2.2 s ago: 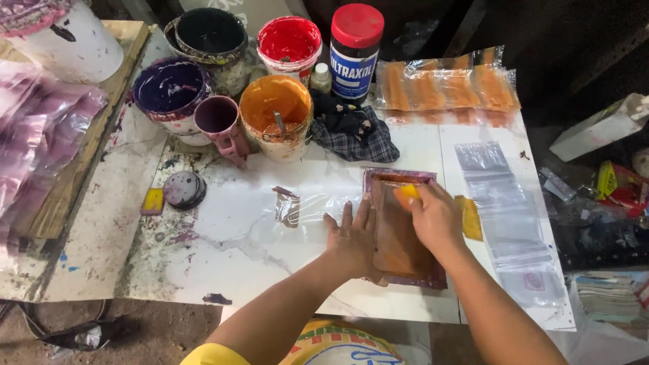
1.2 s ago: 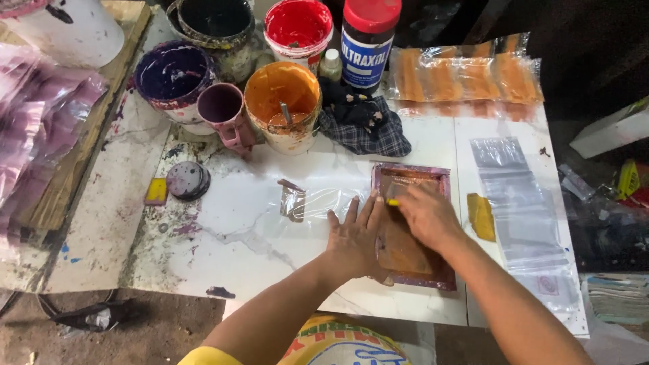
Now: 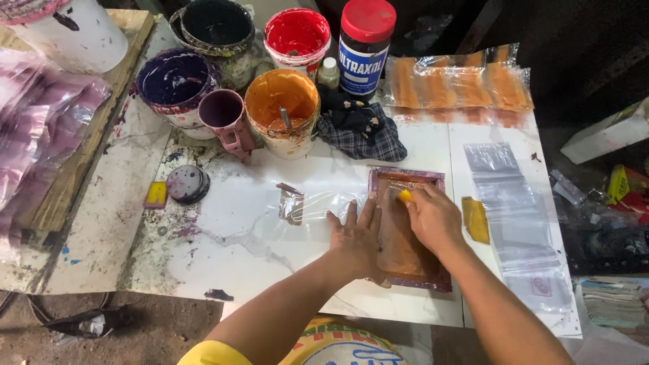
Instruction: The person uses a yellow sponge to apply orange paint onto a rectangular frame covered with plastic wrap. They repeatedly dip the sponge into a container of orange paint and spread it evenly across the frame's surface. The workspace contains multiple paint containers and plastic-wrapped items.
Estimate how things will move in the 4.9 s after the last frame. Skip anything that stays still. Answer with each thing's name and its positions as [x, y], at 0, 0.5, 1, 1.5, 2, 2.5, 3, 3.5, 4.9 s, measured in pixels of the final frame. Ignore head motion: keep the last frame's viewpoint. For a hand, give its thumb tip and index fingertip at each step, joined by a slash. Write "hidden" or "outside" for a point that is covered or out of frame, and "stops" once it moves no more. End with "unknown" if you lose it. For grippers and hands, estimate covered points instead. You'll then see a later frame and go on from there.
yellow squeegee sponge: [405, 196] [403, 190] [402, 262] [423, 190] [409, 185] [402, 226] [388, 250] [408, 196] [397, 271]
right hand: [407, 205]/[413, 200] [413, 191]/[412, 194] [415, 266]/[412, 264] [427, 194]/[430, 191] [415, 190]/[415, 188] [408, 227]/[407, 229] [392, 253]/[393, 252] [415, 204]/[414, 199] [412, 278]/[400, 269]

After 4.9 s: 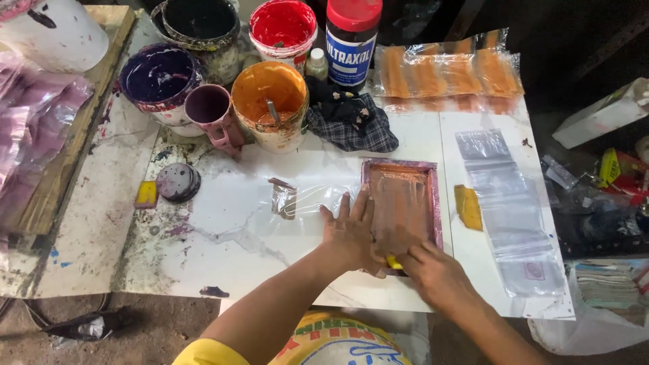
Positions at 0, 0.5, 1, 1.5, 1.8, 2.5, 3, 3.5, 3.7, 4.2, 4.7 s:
yellow squeegee sponge: [393, 262] [408, 182] [407, 174] [399, 208] [400, 257] [401, 180] [394, 176] [396, 175] [396, 173] [377, 190] [390, 259]
right hand: [409, 268]/[396, 259] [412, 186]/[417, 182] [411, 180]/[416, 180] [408, 211]/[406, 209] [409, 260]/[405, 256] [406, 189]/[407, 182] [403, 181]/[405, 182] [403, 180]/[402, 179] [405, 179]/[403, 178] [385, 190]/[381, 193] [396, 258]/[404, 262]

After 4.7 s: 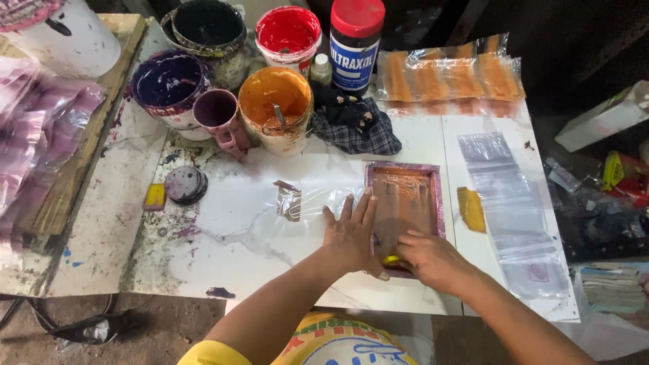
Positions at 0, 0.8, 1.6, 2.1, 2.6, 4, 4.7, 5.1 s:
yellow squeegee sponge: [391, 260] [399, 190] [415, 197] [409, 249] [404, 191] [408, 235] [402, 186] [400, 179]
right hand: [398, 259]/[406, 263] [405, 198]/[405, 194] [424, 201]/[422, 203] [413, 256]/[411, 234] [410, 195]/[408, 194] [411, 241]/[409, 236] [409, 193]/[408, 189] [410, 182]/[407, 183]

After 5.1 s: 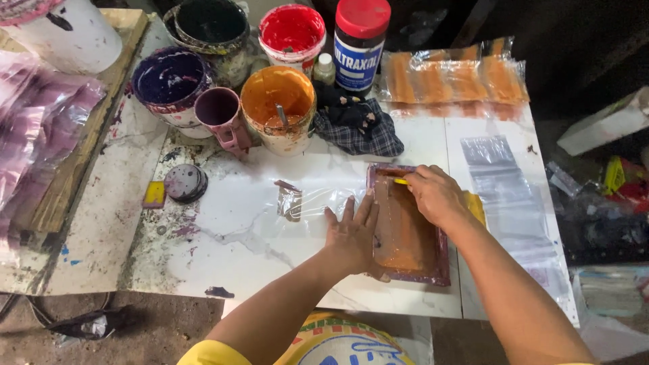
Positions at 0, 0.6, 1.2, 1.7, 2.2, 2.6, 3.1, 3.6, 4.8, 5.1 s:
yellow squeegee sponge: [401, 181] [408, 252] [411, 185] [401, 197] [404, 257] [416, 194] [411, 179] [388, 188] [415, 212] [408, 180]
right hand: [411, 184]/[408, 185] [420, 249]/[424, 253] [418, 190]/[418, 190] [412, 201]/[410, 201] [412, 262]/[411, 259] [421, 197]/[421, 193] [418, 184]/[418, 184] [395, 193]/[395, 191] [423, 217]/[422, 216] [415, 183]/[412, 182]

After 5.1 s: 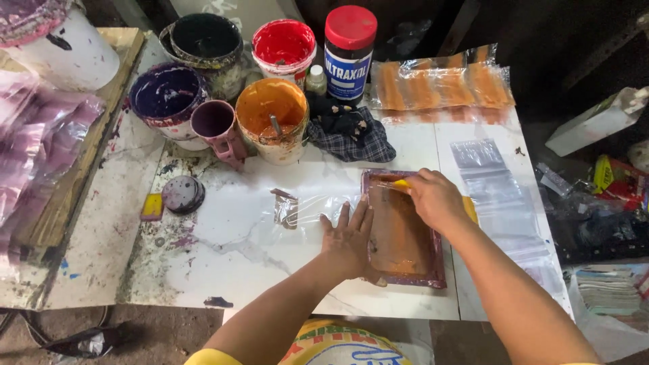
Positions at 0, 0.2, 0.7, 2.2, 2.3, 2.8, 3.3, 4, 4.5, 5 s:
yellow squeegee sponge: [402, 185] [397, 186] [398, 268] [412, 277] stops
left hand: [383, 282]/[371, 212] [384, 280]/[370, 212] [389, 287]/[369, 210] [309, 234]/[291, 205] [306, 233]/[293, 206] [289, 229]/[286, 207] [352, 239]/[335, 201] [345, 231]/[333, 200] stops
right hand: [409, 188]/[406, 187] [407, 189]/[405, 192] [413, 272]/[402, 266] [432, 262]/[446, 251] [434, 261]/[447, 250] [436, 261]/[447, 251] [435, 259]/[451, 251] [439, 263]/[449, 251] stops

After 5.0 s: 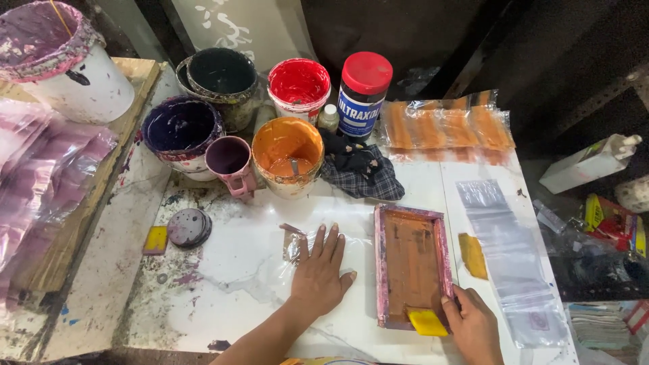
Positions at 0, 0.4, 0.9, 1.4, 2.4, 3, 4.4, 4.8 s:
yellow squeegee sponge: [427, 322] [434, 324] [461, 322] [468, 328] [465, 328] [404, 334] [365, 320] [377, 316]
rectangular screen printing frame: [413, 268] [417, 267] [452, 254] [459, 259] [458, 266] [390, 272] [356, 269] [364, 267]
left hand: [354, 270]/[341, 237] [354, 270]/[341, 236] [356, 272]/[346, 238] [388, 295]/[380, 254] [403, 286]/[391, 244] [356, 307]/[350, 287] [322, 285]/[315, 266] [325, 288]/[322, 267]
right hand: [447, 300]/[452, 289] [452, 300]/[454, 290] [468, 296]/[461, 290] [472, 299]/[465, 291] [473, 306]/[469, 296] [424, 307]/[427, 293] [387, 320]/[395, 293] [401, 312]/[405, 288]

